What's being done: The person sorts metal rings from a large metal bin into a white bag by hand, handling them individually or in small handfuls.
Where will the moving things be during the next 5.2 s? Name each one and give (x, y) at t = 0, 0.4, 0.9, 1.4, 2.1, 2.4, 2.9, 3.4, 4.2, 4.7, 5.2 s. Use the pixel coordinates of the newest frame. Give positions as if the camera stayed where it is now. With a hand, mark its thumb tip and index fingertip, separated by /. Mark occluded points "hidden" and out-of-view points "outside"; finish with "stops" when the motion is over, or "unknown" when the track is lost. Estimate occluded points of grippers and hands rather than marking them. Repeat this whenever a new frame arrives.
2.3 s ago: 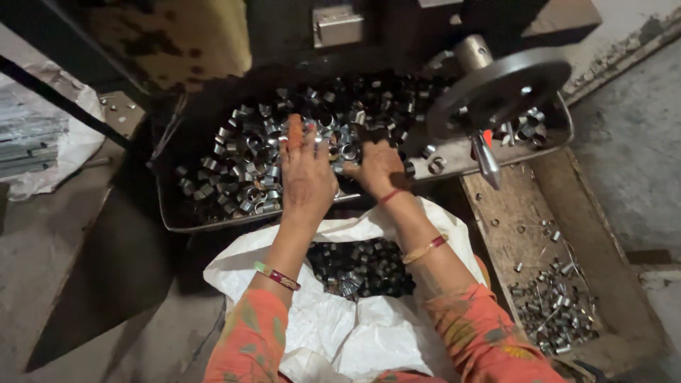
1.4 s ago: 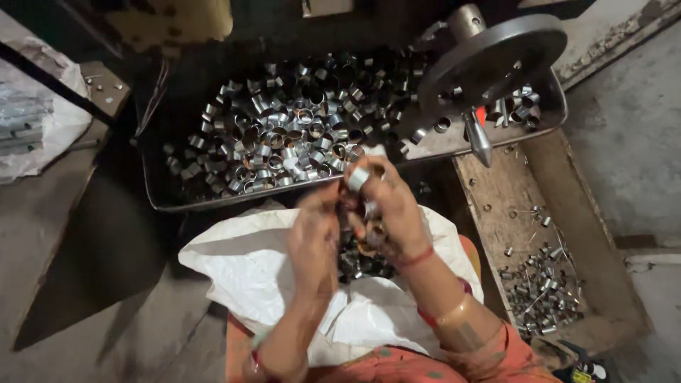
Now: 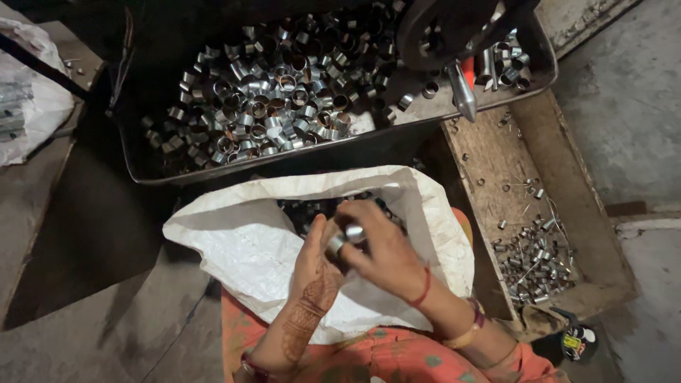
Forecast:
handful of shiny metal rings: (344, 239) (343, 247) (341, 241) (324, 214) hidden hidden hidden hidden hidden hidden hidden
handful of shiny metal rings: hidden hidden hidden (303, 113) (321, 91) (326, 86) (317, 86) (320, 114) (408, 245) (391, 263) (400, 242)
left hand: (324, 227)/(347, 215) (327, 223)/(353, 219) (345, 244)/(354, 225) (319, 212)/(331, 194) (322, 85)/(312, 64) (305, 58)/(299, 44) (262, 81)/(273, 70) (272, 99)/(292, 74) (316, 225)/(346, 228) (356, 249)/(360, 239) (352, 249)/(339, 229)
right hand: (348, 244)/(344, 208) (348, 248)/(333, 197) (352, 212)/(336, 175) (304, 140)/(334, 83) (331, 90)/(336, 100) (344, 74)/(347, 78) (354, 57)/(339, 55) (358, 80)/(337, 74) (424, 212)/(402, 212) (404, 227)/(384, 221) (412, 213)/(390, 206)

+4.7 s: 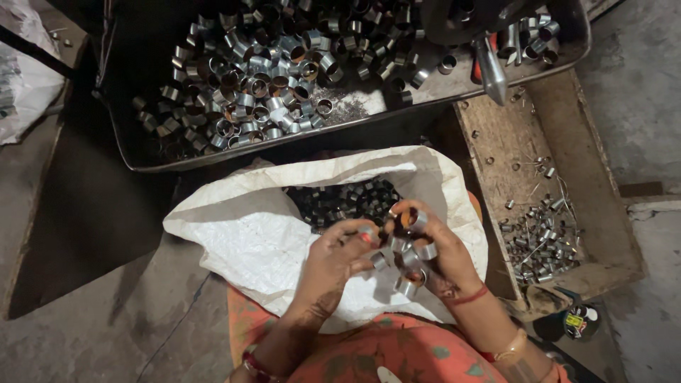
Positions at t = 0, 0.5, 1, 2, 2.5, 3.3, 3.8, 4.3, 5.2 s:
handful of shiny metal rings: (404, 253) (415, 232) (369, 227) (382, 229) (390, 221) (354, 235) (367, 223) hidden hidden
left hand: (368, 239)/(371, 227) (363, 237)/(348, 215) (342, 213)/(369, 215) (357, 282)/(377, 223) (349, 265)/(362, 220) (342, 258)/(359, 206) (350, 234)/(363, 214) (342, 201)/(344, 180) (282, 85)/(278, 50)
right hand: (421, 217)/(398, 209) (430, 203)/(406, 194) (371, 240)/(360, 220) (424, 214)/(416, 186) (434, 208)/(429, 182) (399, 236)/(363, 216) (438, 236)/(396, 204) (367, 163)/(364, 122) (365, 43)/(361, 49)

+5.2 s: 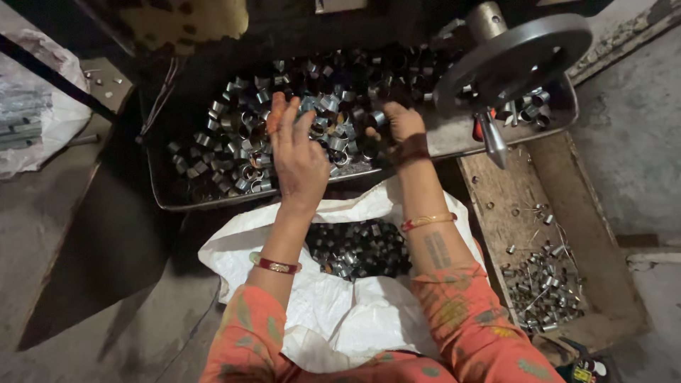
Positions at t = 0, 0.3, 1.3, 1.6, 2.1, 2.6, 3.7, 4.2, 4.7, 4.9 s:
handful of shiny metal rings: (377, 122) (348, 140) (396, 312) (399, 294) (400, 282) (362, 286) (348, 281) hidden hidden hidden
handful of shiny metal rings: hidden hidden hidden hidden hidden hidden (370, 221) (372, 280) (371, 275) (359, 283)
left hand: (310, 142)/(310, 114) (320, 153)/(318, 139) (376, 295)/(389, 279) (379, 300)/(387, 281) (347, 265)/(365, 253) (374, 291)/(377, 269) (325, 255)/(355, 250) (344, 263)/(366, 253) (348, 267)/(364, 249) (347, 266)/(368, 258)
right hand: (382, 105)/(377, 110) (357, 134)/(357, 122) (406, 312)/(391, 293) (417, 291)/(402, 273) (434, 274)/(409, 260) (397, 247)/(391, 229) (366, 219)/(359, 205) (392, 273)/(374, 241) (383, 277)/(372, 253) (375, 270)/(366, 245)

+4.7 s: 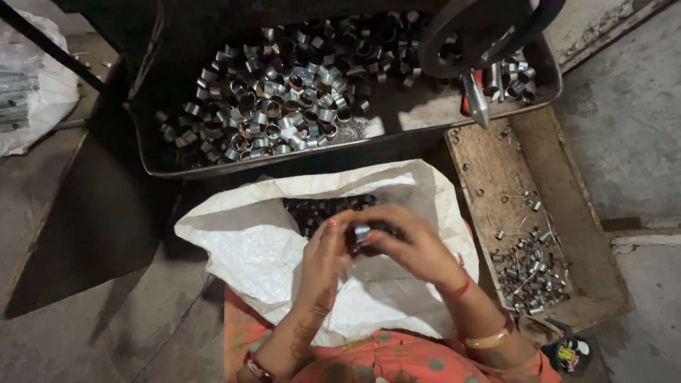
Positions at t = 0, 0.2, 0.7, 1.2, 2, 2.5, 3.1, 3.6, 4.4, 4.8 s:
handful of shiny metal rings: (360, 235) (347, 242) (343, 256) (340, 269) hidden hidden hidden hidden hidden hidden
handful of shiny metal rings: hidden hidden hidden (368, 105) (335, 253) (347, 252) (345, 243) (355, 247) hidden hidden
handful of shiny metal rings: hidden hidden hidden hidden hidden (355, 116) (363, 181) (387, 212) (338, 238) (341, 240)
left hand: (336, 227)/(353, 212) (336, 228)/(357, 222) (358, 253)/(367, 243) (339, 254)/(355, 242) (326, 226)/(345, 220) (338, 232)/(352, 225) (325, 224)/(351, 212) (363, 252)/(356, 223) (330, 235)/(345, 222) (331, 244)/(349, 226)
right hand: (370, 236)/(360, 214) (362, 226)/(353, 201) (320, 126)/(335, 71) (374, 79)/(382, 66) (340, 250)/(326, 238) (355, 127)/(360, 103) (360, 187)/(359, 179) (383, 223)/(381, 202) (345, 221)/(340, 198) (310, 146)/(338, 90)

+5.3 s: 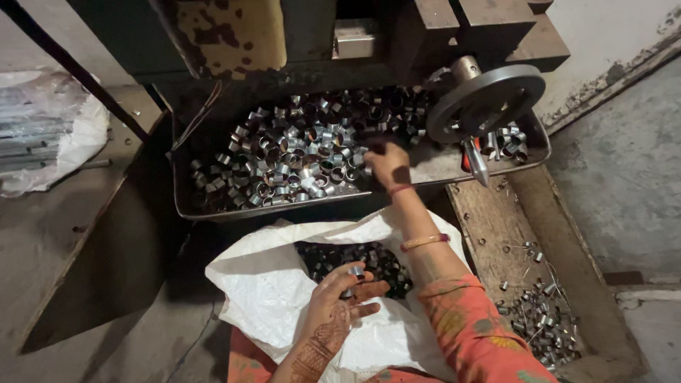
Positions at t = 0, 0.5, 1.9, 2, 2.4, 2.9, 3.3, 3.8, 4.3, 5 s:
handful of shiny metal rings: (353, 280) (345, 264) hidden hidden hidden hidden hidden hidden hidden hidden
handful of shiny metal rings: (368, 157) (384, 234) (349, 297) (345, 295) hidden hidden hidden hidden hidden hidden
handful of shiny metal rings: hidden hidden hidden hidden (364, 162) (358, 251) (354, 283) (383, 270) (361, 284) (346, 268)
left hand: (345, 277)/(360, 266) (328, 252)/(351, 238) (361, 298)/(368, 268) (361, 296)/(371, 272) (363, 286)/(371, 269) (336, 260)/(358, 251) (342, 262)/(363, 256) (374, 273)/(376, 257) (370, 272)/(381, 280) (331, 252)/(355, 257)
right hand: (366, 154)/(373, 147) (388, 230)/(375, 211) (335, 181)/(364, 153) (330, 188)/(355, 144) (354, 164)/(366, 154) (364, 248)/(353, 225) (384, 259)/(376, 252) (409, 246)/(394, 248) (321, 190)/(331, 133) (355, 160)/(372, 163)

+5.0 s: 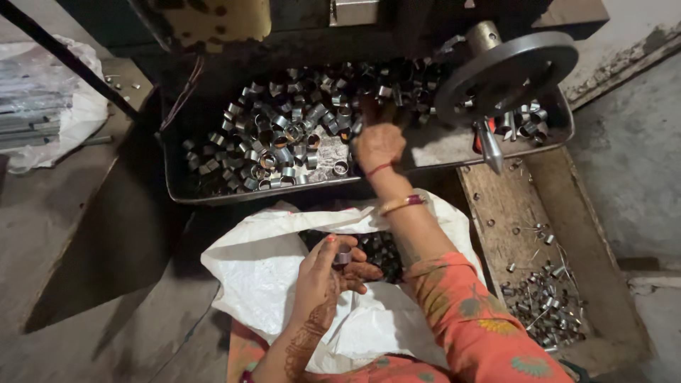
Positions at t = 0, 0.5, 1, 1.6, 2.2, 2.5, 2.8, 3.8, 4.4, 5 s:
handful of shiny metal rings: (364, 126) (387, 128) (371, 272) (378, 286) (362, 291) (365, 292) (374, 288) (360, 287) (371, 278) (387, 285)
left hand: (326, 239)/(352, 243) (314, 235)/(342, 232) (335, 240)/(365, 240) (353, 259)/(370, 267) (340, 258)/(358, 275) (339, 258)/(353, 273) (329, 255)/(347, 266) (336, 272)/(351, 267) (339, 269)/(342, 266) (342, 307)/(345, 286)
right hand: (358, 136)/(376, 139) (391, 98)/(393, 96) (375, 283)/(352, 250) (387, 297)/(371, 272) (375, 315)/(352, 292) (369, 303)/(350, 279) (381, 284)/(359, 271) (360, 269)/(342, 264) (395, 248)/(376, 249) (413, 258)/(387, 257)

